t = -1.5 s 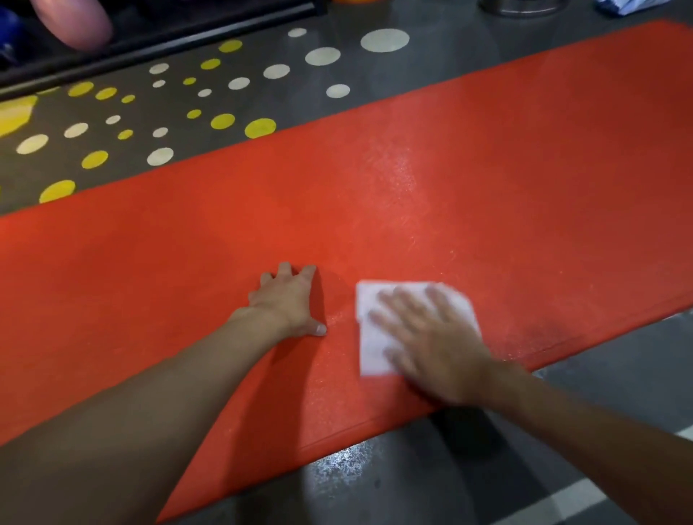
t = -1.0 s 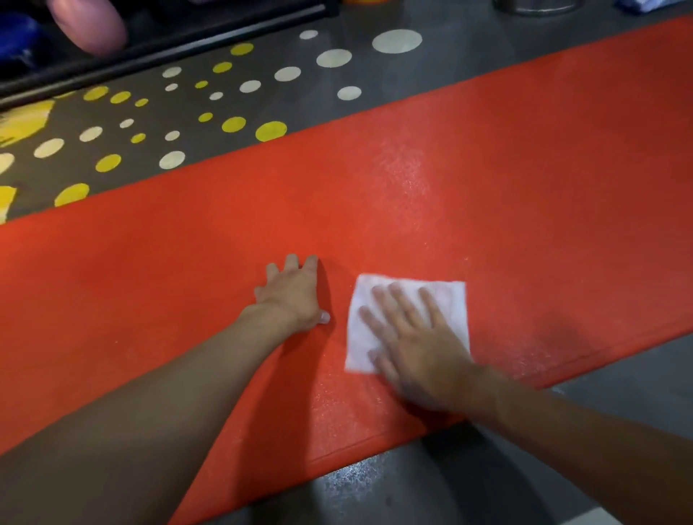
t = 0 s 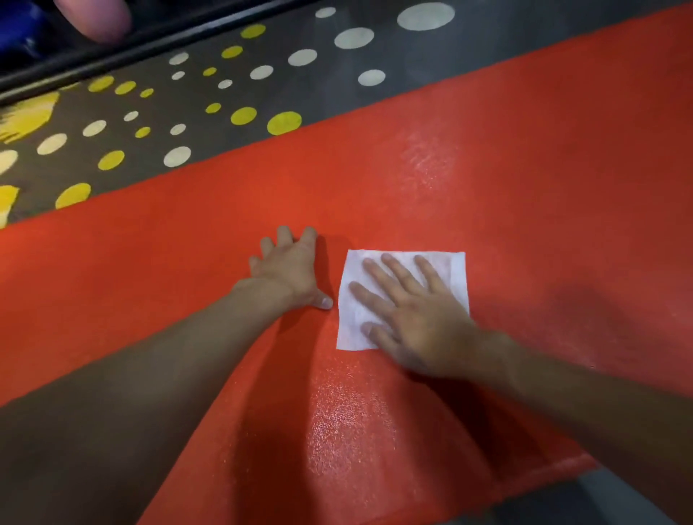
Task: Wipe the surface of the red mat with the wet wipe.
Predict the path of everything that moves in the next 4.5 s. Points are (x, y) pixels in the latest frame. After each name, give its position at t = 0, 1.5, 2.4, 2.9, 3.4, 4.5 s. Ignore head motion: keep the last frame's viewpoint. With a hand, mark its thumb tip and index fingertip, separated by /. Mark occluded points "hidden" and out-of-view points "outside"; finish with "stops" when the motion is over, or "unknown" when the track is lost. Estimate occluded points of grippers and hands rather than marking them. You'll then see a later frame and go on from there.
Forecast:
white wet wipe: (403, 300) (356, 218) (345, 151) (326, 132) (307, 172) (328, 224)
left hand: (331, 308)/(314, 239) (286, 223)/(273, 200) (286, 221)/(274, 197) (286, 220)/(272, 193) (282, 221)/(268, 200) (259, 236)/(263, 214)
right hand: (369, 327)/(360, 292) (326, 242)/(317, 217) (315, 163)/(313, 141) (299, 139)/(298, 120) (287, 184)/(275, 164) (291, 233)/(298, 205)

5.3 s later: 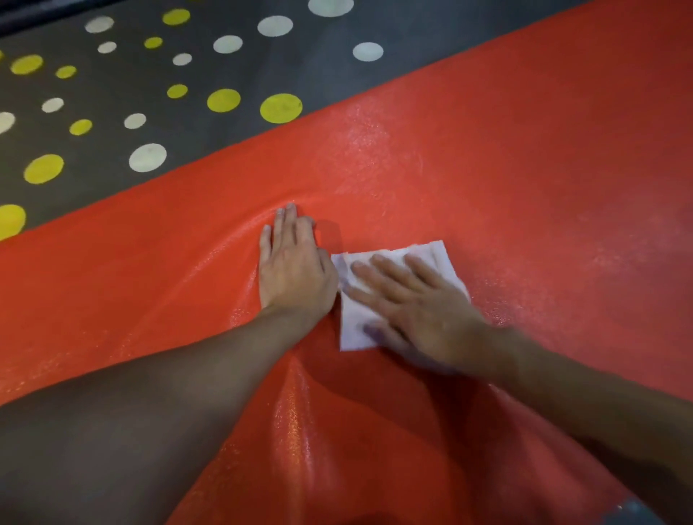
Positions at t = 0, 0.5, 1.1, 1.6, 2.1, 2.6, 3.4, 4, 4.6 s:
white wet wipe: (398, 296) (451, 303) (481, 358) (511, 464) (513, 454) (441, 491) (415, 359) (384, 338) (354, 311)
left hand: (313, 251)/(309, 225) (326, 245)/(308, 213) (384, 373)/(364, 312) (408, 516)/(391, 384) outside/(341, 386) (334, 488)/(286, 372) (296, 426)/(271, 320) (288, 405)/(251, 312) (265, 376)/(227, 276)
right hand: (374, 323)/(359, 287) (415, 318)/(408, 266) (455, 383)/(431, 327) (470, 508)/(447, 436) (483, 484)/(465, 417) outside/(380, 469) (381, 382)/(376, 330) (354, 368)/(342, 310) (332, 343)/(312, 301)

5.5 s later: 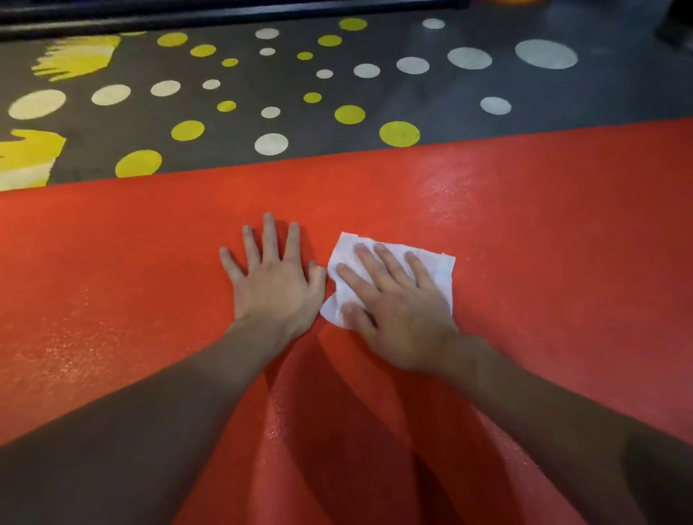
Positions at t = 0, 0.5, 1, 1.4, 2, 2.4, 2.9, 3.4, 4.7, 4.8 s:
white wet wipe: (390, 286) (411, 229) (383, 197) (387, 167) (366, 185) (358, 228) (366, 264) (344, 328) (337, 501) (359, 480)
left hand: (312, 262)/(293, 221) (313, 261)/(293, 222) (314, 261)/(295, 221) (314, 259)/(295, 220) (303, 262)/(274, 217) (299, 255)/(276, 227) (277, 298)/(279, 253) (294, 395)/(276, 286) outside/(256, 414) outside/(246, 434)
right hand: (352, 308)/(342, 270) (372, 235)/(377, 203) (353, 204)/(348, 178) (353, 167)/(358, 145) (340, 190)/(338, 164) (319, 239)/(317, 204) (338, 274)/(330, 240) (295, 342)/(294, 294) outside/(272, 468) (324, 524)/(313, 449)

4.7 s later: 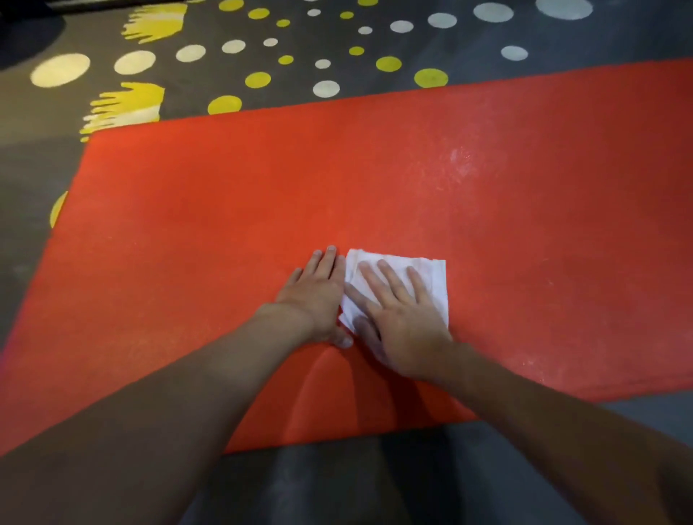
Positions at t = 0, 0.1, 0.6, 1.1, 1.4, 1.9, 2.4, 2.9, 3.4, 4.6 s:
white wet wipe: (395, 299) (409, 289) (405, 354) (380, 344) (364, 337) (329, 323) (359, 251) (335, 265) (355, 223) (342, 171)
left hand: (351, 342)/(341, 251) (353, 344)/(336, 262) (321, 392)/(317, 283) (280, 369)/(269, 290) (274, 364)/(255, 277) (270, 341)/(261, 272) (275, 314)/(259, 248) (278, 287)/(253, 221) (271, 277)/(257, 223) (271, 234)/(247, 175)
right hand: (361, 318)/(351, 287) (389, 307)/(376, 279) (365, 380)/(360, 333) (357, 369)/(346, 331) (338, 363)/(325, 329) (300, 349)/(288, 314) (333, 265)/(332, 236) (315, 289)/(298, 267) (322, 234)/(324, 208) (316, 177)/(311, 157)

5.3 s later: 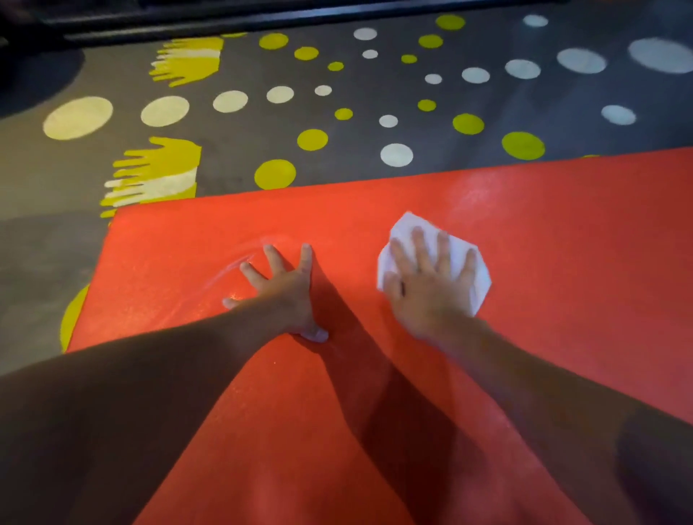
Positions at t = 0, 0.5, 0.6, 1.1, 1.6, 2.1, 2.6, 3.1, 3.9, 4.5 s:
white wet wipe: (433, 266) (408, 248) (422, 238) (393, 218) (341, 208) (381, 211) (323, 269) (388, 256) (347, 369) (382, 392)
left hand: (331, 342)/(308, 240) (328, 342)/(307, 240) (332, 329)/(304, 239) (334, 326)/(309, 239) (333, 330)/(307, 240) (285, 353)/(291, 252) (283, 351)/(269, 264) (298, 390)/(273, 284) (281, 502)/(283, 354) outside/(275, 403)
right hand: (393, 274)/(393, 239) (381, 256)/(372, 228) (385, 241)/(386, 211) (369, 221)/(359, 198) (312, 213)/(306, 188) (357, 214)/(351, 191) (292, 287)/(279, 259) (360, 264)/(357, 234) (305, 386)/(296, 342) (334, 404)/(338, 352)

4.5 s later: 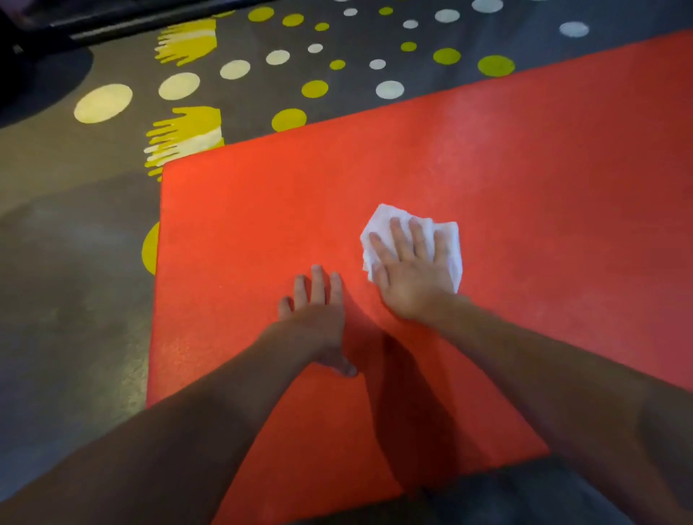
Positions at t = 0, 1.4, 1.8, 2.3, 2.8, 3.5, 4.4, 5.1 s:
white wet wipe: (412, 250) (393, 413) (404, 404) (334, 423) (376, 332) (337, 309) (332, 240) (298, 235)
left hand: (352, 375)/(332, 271) (317, 408)/(312, 305) (292, 381)/(280, 296) (273, 374)/(251, 290) (257, 361)/(246, 293) (260, 342)/(230, 264) (244, 289)/(226, 236) (236, 271)/(221, 209)
right hand: (377, 263)/(372, 232) (376, 440)/(360, 389) (374, 429)/(364, 379) (301, 457)/(288, 408) (345, 351)/(350, 309) (299, 332)/(303, 293) (303, 255)/(308, 226) (269, 253)/(268, 227)

